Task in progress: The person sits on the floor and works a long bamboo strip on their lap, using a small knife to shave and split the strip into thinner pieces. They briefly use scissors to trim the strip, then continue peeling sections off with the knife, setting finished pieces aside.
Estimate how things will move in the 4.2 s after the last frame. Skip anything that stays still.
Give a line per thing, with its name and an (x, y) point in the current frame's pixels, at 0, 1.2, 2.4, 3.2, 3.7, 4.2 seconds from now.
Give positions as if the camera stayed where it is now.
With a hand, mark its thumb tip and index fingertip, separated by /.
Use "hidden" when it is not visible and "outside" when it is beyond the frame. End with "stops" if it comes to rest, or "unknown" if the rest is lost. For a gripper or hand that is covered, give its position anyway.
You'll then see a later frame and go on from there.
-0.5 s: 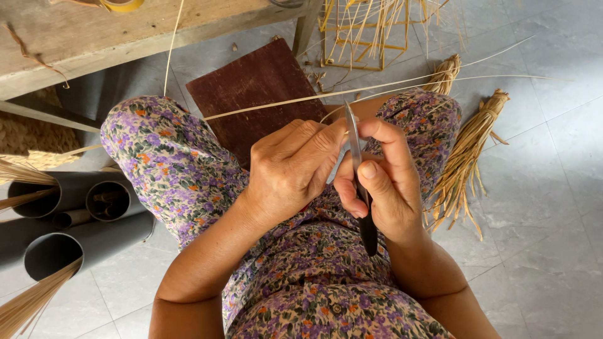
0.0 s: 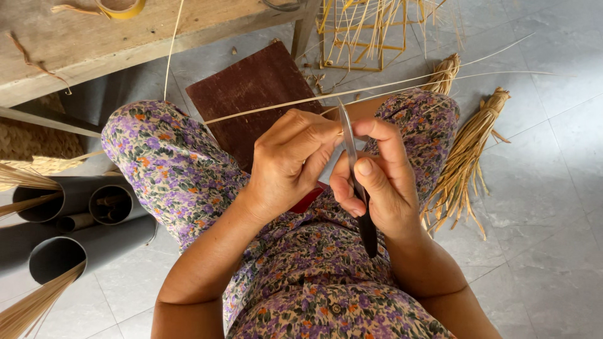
small black-handled knife: (357, 179) (338, 173) (329, 178) (336, 169) (344, 173) (346, 167)
long thin bamboo strip: (415, 86) (402, 94) (384, 93) (375, 110) (362, 119) (347, 127)
left hand: (341, 141)/(343, 124) (309, 150)/(297, 147) (243, 191)/(257, 177) (250, 197)/(237, 158) (268, 186)/(275, 175) (212, 219)/(218, 201)
right hand: (367, 160)/(355, 127) (333, 163)/(329, 135) (319, 162)/(323, 136) (326, 153)/(335, 131) (331, 151)/(334, 133) (334, 148)/(340, 129)

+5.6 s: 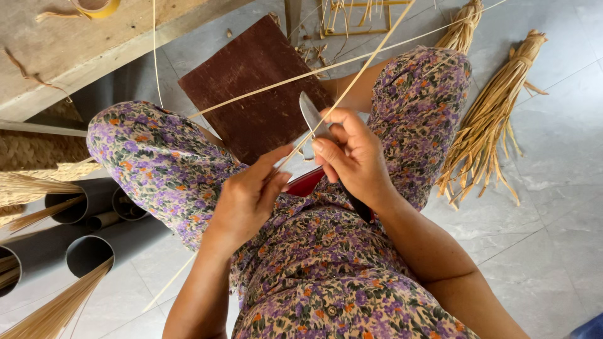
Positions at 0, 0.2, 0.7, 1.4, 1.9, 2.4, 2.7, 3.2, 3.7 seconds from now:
small black-handled knife: (332, 158) (336, 155) (365, 133) (333, 165) (338, 157) (333, 164) (331, 172) (331, 169) (324, 171)
long thin bamboo strip: (337, 104) (338, 106) (328, 116) (332, 119) (335, 116) (333, 118) (332, 118) (330, 119) (326, 120)
left hand: (286, 175)/(288, 149) (288, 161)/(297, 144) (217, 206)/(223, 191) (297, 159)/(305, 144) (274, 180)/(284, 165) (293, 180)/(292, 153) (295, 163)/(303, 144) (280, 184)/(288, 166) (289, 171)/(294, 152)
right hand: (317, 143)/(319, 120) (323, 136)/(324, 116) (351, 108)/(356, 97) (321, 146)/(320, 125) (324, 136)/(322, 129) (320, 144)/(321, 133) (315, 149)/(316, 138) (317, 143)/(318, 139) (310, 151)/(311, 142)

